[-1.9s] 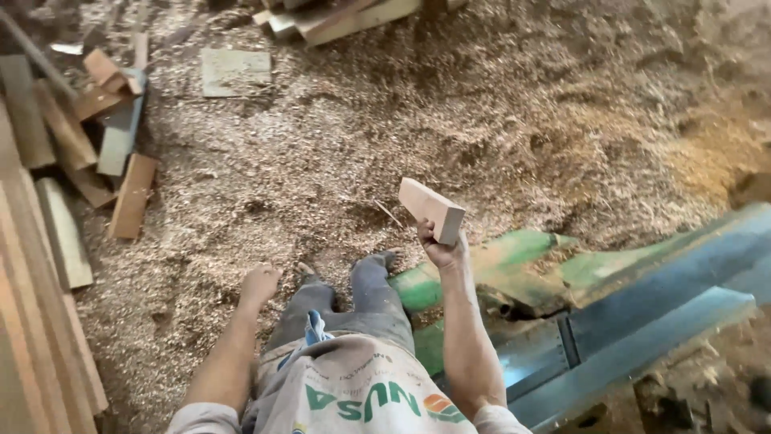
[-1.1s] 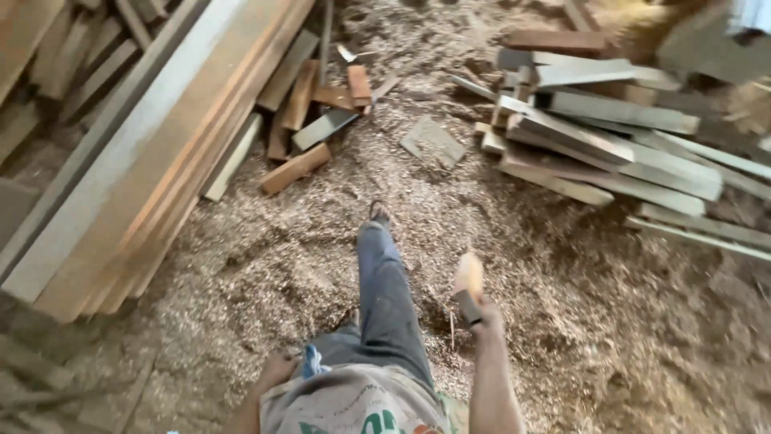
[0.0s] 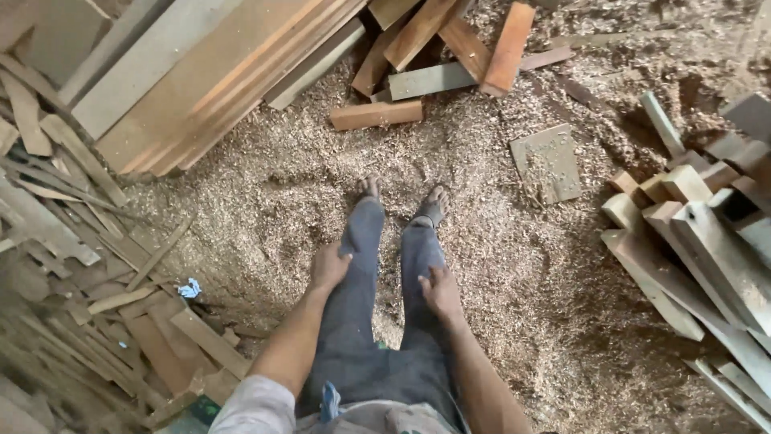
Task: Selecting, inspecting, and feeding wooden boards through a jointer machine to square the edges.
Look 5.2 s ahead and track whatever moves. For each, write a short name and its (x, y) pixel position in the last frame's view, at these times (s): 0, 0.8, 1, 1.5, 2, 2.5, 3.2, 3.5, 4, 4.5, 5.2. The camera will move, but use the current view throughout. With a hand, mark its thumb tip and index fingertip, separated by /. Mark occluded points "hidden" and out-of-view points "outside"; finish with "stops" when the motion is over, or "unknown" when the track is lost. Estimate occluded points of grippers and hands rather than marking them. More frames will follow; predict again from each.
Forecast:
grey weathered wooden board: (434, 80) (422, 85) (443, 96) (420, 233) (393, 316) outside outside outside outside outside outside
left hand: (352, 257)/(342, 247) (417, 88)/(418, 76) (434, 115)/(428, 87) (397, 278)/(408, 273) (402, 306)/(405, 297) outside outside outside outside outside outside
right hand: (422, 277)/(431, 268) (445, 230)/(457, 230) (440, 244)/(451, 242) (391, 262)/(393, 262) (325, 418)/(377, 380) outside outside outside outside outside outside

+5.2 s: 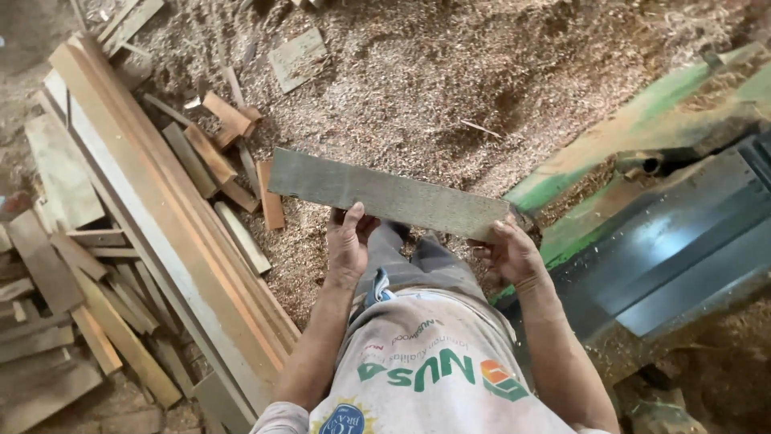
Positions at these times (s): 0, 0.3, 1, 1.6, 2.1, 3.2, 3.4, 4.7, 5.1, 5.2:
grey weathered wooden board: (388, 195) (377, 209) (352, 258) (432, 203) (551, 228) (656, 267) (658, 263) outside outside outside
left hand: (362, 202)/(349, 192) (350, 218)/(335, 207) (301, 228)/(307, 200) (380, 166)/(418, 169) (571, 167)/(573, 202) (381, 223)/(376, 227) (383, 211)/(372, 211) (494, 145)/(479, 147) (537, 117)/(519, 121) (535, 119)/(518, 123)
right hand: (498, 231)/(488, 223) (486, 236)/(489, 231) (478, 276)/(491, 265) (489, 298)/(510, 271) (532, 330)/(544, 295) (624, 281)/(644, 282) (635, 262)/(661, 258) (741, 188)/(769, 179) outside outside

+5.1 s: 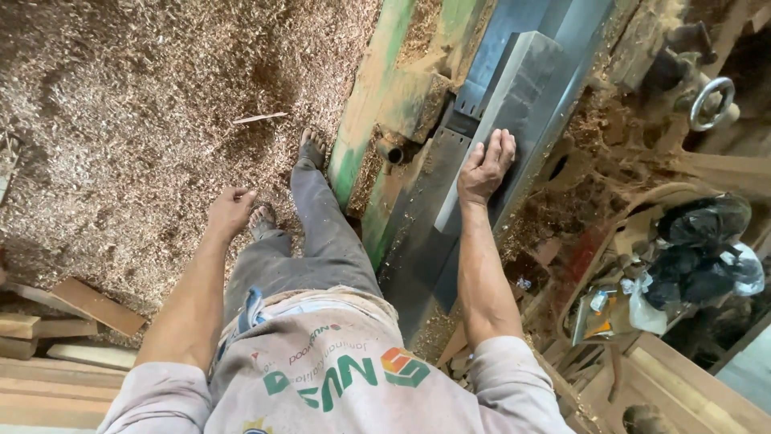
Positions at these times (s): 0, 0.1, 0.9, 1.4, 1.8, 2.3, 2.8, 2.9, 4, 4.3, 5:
grey weathered wooden board: (501, 129) (514, 107) outside outside (306, 153) (215, 247) (202, 260) (217, 260) (422, 288) (387, 287) (436, 275)
left hand: (263, 197)/(253, 196) (264, 195)/(255, 196) (274, 153)/(268, 160) (260, 173)/(257, 175) (268, 165)/(224, 122) (150, 235)/(163, 220) (193, 259)/(180, 231) (215, 265)/(207, 236) (408, 301)/(419, 277) (368, 287)/(355, 275) (441, 289)/(428, 259)
right hand: (480, 142)/(496, 128) (489, 123)/(506, 107) outside outside (329, 130)/(273, 152) (266, 276)/(259, 257) (280, 339)/(281, 296) (292, 340)/(294, 300) (375, 349)/(420, 357) (387, 369)/(414, 380) (385, 340)/(423, 336)

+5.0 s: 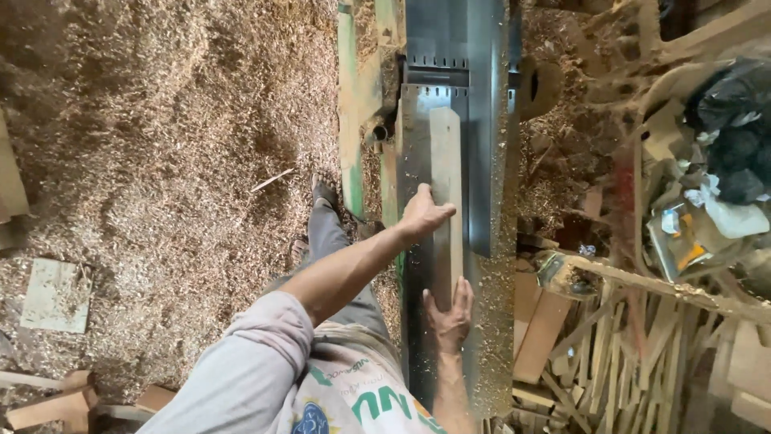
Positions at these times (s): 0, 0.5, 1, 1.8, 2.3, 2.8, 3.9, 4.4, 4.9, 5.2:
grey weathered wooden board: (447, 205) (468, 193) (468, 183) (465, 149) (460, 39) outside (460, 131) (458, 13) outside (459, 56)
left hand: (454, 210)/(434, 194) (470, 208)/(459, 187) (472, 205)/(461, 183) (466, 171)/(458, 158) (310, 158)/(311, 149) (241, 206)/(236, 213) (269, 240)/(262, 245) (256, 231)/(242, 238) (265, 222)/(251, 232) (272, 239)/(262, 244)
right hand: (427, 292)/(464, 275) (467, 281)/(485, 274) (464, 229)/(481, 207) (461, 195)/(474, 174) (453, 80)/(470, 55) outside (452, 164)/(468, 146) (454, 54)/(472, 29) outside (452, 101)/(468, 75)

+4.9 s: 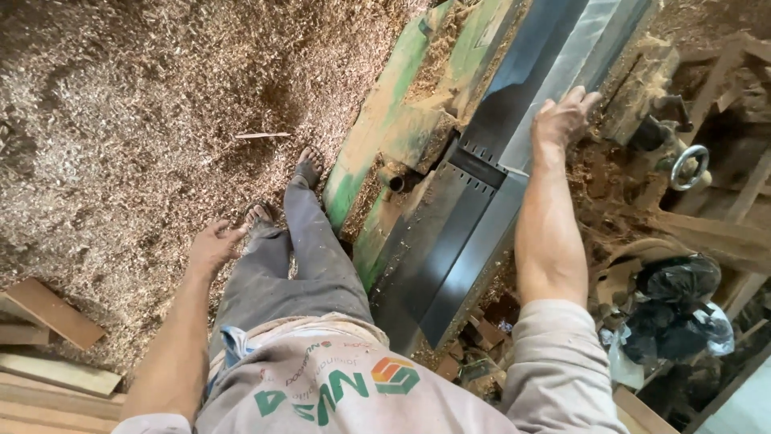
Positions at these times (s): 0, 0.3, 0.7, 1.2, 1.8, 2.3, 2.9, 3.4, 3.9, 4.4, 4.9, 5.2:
grey weathered wooden board: (566, 78) (515, 178) (456, 283) (489, 227) (544, 121) (606, 17) outside (119, 205) outside outside outside outside
left hand: (248, 228)/(227, 224) (247, 244)/(232, 238) (231, 236)/(214, 222) (242, 257)/(223, 244) (250, 218)/(227, 208) (256, 206)/(230, 200) (241, 230)/(227, 226) (41, 200)/(97, 183) outside (33, 339)/(52, 335) outside outside
right hand: (551, 99)/(571, 94) (486, 210)/(514, 199) (430, 310)/(455, 304) (462, 254)/(489, 246) (516, 154)/(545, 143) (581, 46)/(599, 48) (529, 23)/(550, 34) (187, 247)/(180, 260) (30, 380)/(26, 331) outside outside outside

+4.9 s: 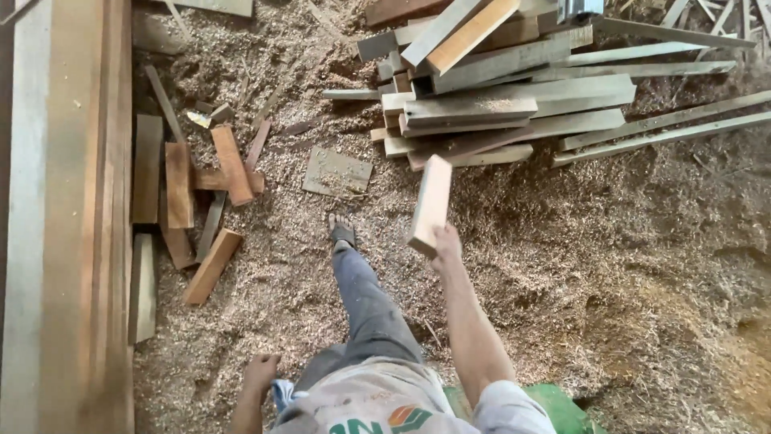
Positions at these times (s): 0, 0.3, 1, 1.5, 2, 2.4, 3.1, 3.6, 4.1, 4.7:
grey weathered wooden board: (430, 205) (499, 46) (489, 47) (489, 47) (489, 47) (489, 47) (489, 47) (489, 47) (489, 47) hidden
pale grey-green wooden board: (143, 287) (143, 287) (143, 287) (143, 287) (143, 287) (143, 287) (141, 284) (150, 258) (181, 270) (295, 352)
left hand: (278, 355)/(278, 361) (277, 224)/(266, 226) (246, 316)/(245, 324) (180, 330)/(182, 332) (192, 312)/(193, 320) (154, 260)/(132, 265) (134, 270)/(120, 264) (102, 290)/(106, 278) (131, 269)/(165, 267) (261, 343)/(289, 336)
right hand: (433, 228)/(435, 226) (419, 129)/(420, 130) (338, 225)/(343, 222) (263, 233)/(269, 230) (209, 263)/(216, 252) (219, 230)/(223, 217) (225, 222)/(232, 210) (151, 243)/(163, 267) (125, 322)/(152, 295) outside/(312, 426)

